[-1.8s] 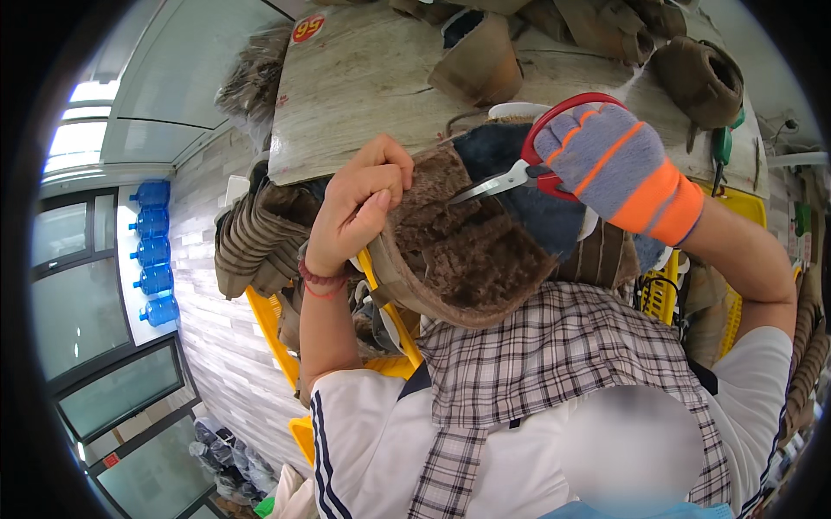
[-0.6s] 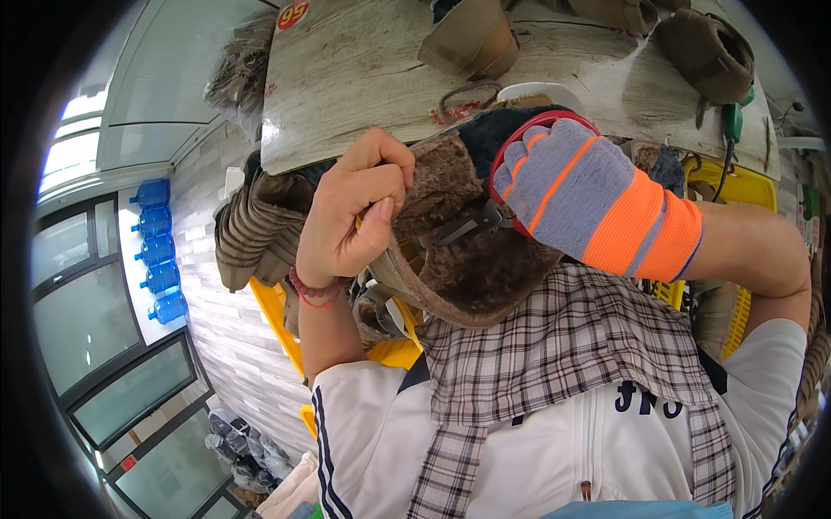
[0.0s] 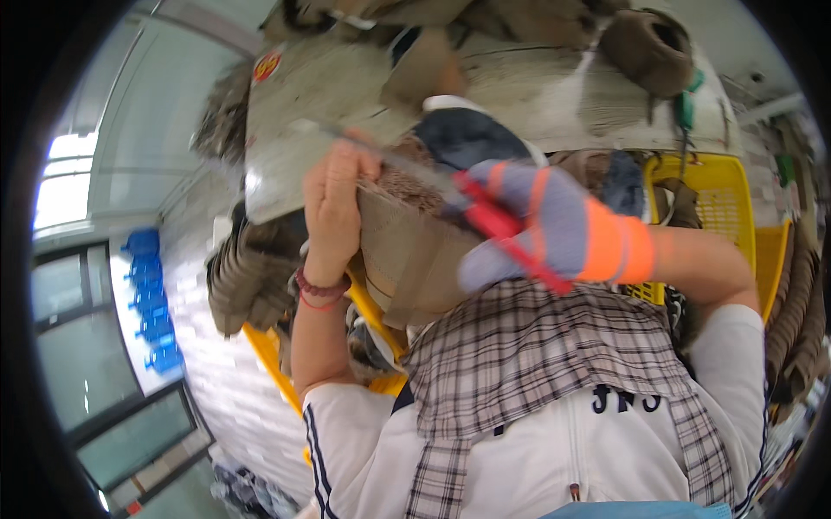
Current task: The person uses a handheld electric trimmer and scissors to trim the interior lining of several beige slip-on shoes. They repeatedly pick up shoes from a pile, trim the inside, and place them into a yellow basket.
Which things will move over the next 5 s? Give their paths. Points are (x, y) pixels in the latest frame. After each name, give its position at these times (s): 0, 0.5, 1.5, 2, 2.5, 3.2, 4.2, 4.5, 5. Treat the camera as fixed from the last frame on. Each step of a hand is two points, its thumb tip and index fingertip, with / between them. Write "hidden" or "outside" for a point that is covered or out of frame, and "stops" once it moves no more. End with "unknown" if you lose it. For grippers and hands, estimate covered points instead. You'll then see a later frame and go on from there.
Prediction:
red-handled scissors: (465, 195) (712, 190) (633, 211) (672, 184) (499, 153) (427, 176) (650, 105) (744, 204) (660, 195)
beige fur-lined shoe upper: (428, 221) (684, 183) (606, 216) (615, 210) (593, 235) (593, 235) hidden hidden hidden
beige fur-lined shoe upper: (423, 70) (423, 70) (423, 70) (385, 103) (371, 163) (390, 178) (672, 137) (681, 196) (626, 221)
long stack of nested beige shoe uppers: (584, 175) (584, 175) (499, 220) (503, 221) (510, 234) (510, 234) (510, 234) (510, 234) (516, 214)
left hand: (347, 142)/(370, 178) (352, 225)/(371, 228) (328, 190)/(340, 188) (391, 149)/(366, 139) (354, 273)/(347, 257) (376, 272)/(378, 257) (606, 175)/(636, 135) (493, 127)/(493, 97) (387, 242)/(392, 222)
right hand: (459, 254)/(454, 193) (668, 204)/(687, 176) (617, 219)/(608, 209) (656, 202)/(654, 186) (543, 160)/(540, 120) (464, 158)/(463, 141) (606, 162)/(604, 134) (697, 219)/(709, 182) (620, 225)/(622, 203)

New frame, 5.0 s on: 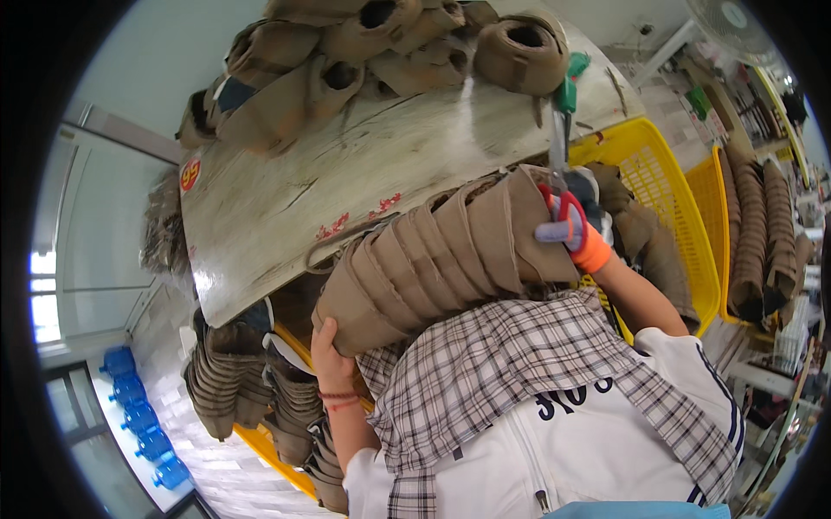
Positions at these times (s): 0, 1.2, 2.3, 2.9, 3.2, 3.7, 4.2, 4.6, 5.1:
red-handled scissors: (562, 192) (593, 167) (609, 110) stops
beige fur-lined shoe upper: (543, 227) (527, 218) stops
short stack of nested beige shoe uppers: (521, 54) (521, 54) (489, 42) (508, 82) (568, 85) (635, 79) (580, 120) (581, 125) (592, 135)
stack of white-trimmed beige shoe uppers: outside outside outside (359, 51) (382, 84) (424, 36) (431, 88) (453, 63) (453, 63)
left hand: (330, 319)/(331, 298) (384, 154)/(394, 120) (469, 54)/(467, 42) (474, 106)/(467, 91) (344, 155)/(374, 153) (369, 15)/(384, 11) (352, 126)/(366, 137) (353, 275)/(364, 250) (409, 256)/(421, 251)
right hand: (538, 233)/(533, 212) (578, 153)/(566, 159) (537, 96)/(538, 79) (534, 95)/(539, 76) (589, 94)/(594, 79) (656, 94)/(640, 75) (607, 133)/(609, 114) (609, 134)/(609, 116) (620, 138)/(623, 118)

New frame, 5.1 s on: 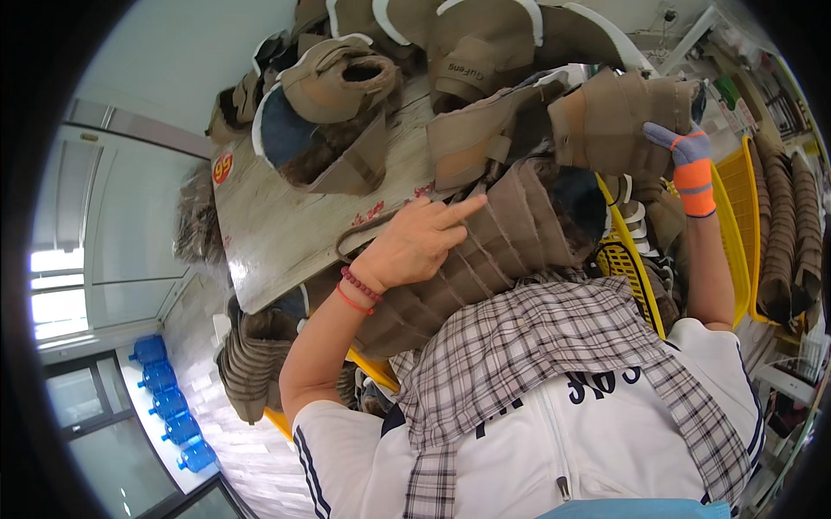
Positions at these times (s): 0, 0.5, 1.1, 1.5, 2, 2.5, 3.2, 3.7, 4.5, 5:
long stack of nested beige shoe uppers: (480, 253) (487, 255) (510, 234) (515, 234) (504, 238) (505, 230) (492, 241) (481, 253) (468, 256) (477, 256)
short stack of nested beige shoe uppers: (623, 123) (638, 162) (621, 191) (617, 191) (611, 14) (534, 5) stops
beige shoe upper with white trim: (591, 39) (591, 39) (591, 39) (591, 39) (591, 39) (561, 46) (534, 61) stops
left hand: (444, 243)/(455, 237) (486, 214)/(543, 196) (493, 217)/(534, 203) (549, 221)/(582, 212) (544, 226)/(587, 210) (544, 222)/(587, 204) (549, 234)/(591, 208) (334, 339)/(335, 337) (367, 330)/(366, 301) (332, 248)/(323, 247)
right hand: (651, 127)/(652, 106) (663, 172)/(667, 146) (598, 184)/(590, 178) (599, 188)/(592, 190) (624, 10)/outside (568, 97)/(565, 50) (505, 76)/(497, 46) (556, 220)/(543, 201) (547, 234)/(522, 207) (610, 176)/(582, 196)

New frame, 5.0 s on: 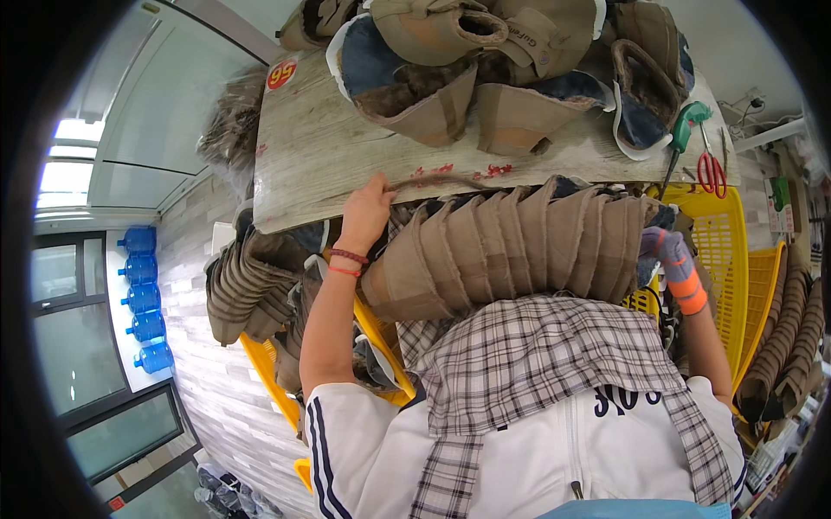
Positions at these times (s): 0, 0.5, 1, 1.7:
long stack of nested beige shoe uppers: (513, 250) (519, 251) (532, 249) (557, 251)
left hand: (381, 190)/(371, 185) (373, 283)/(374, 276) (449, 246)/(474, 217) (527, 233)/(557, 231)
right hand: (673, 232)/(637, 237) (680, 198)/(670, 189) (669, 205)/(662, 193) (668, 206)/(662, 195)

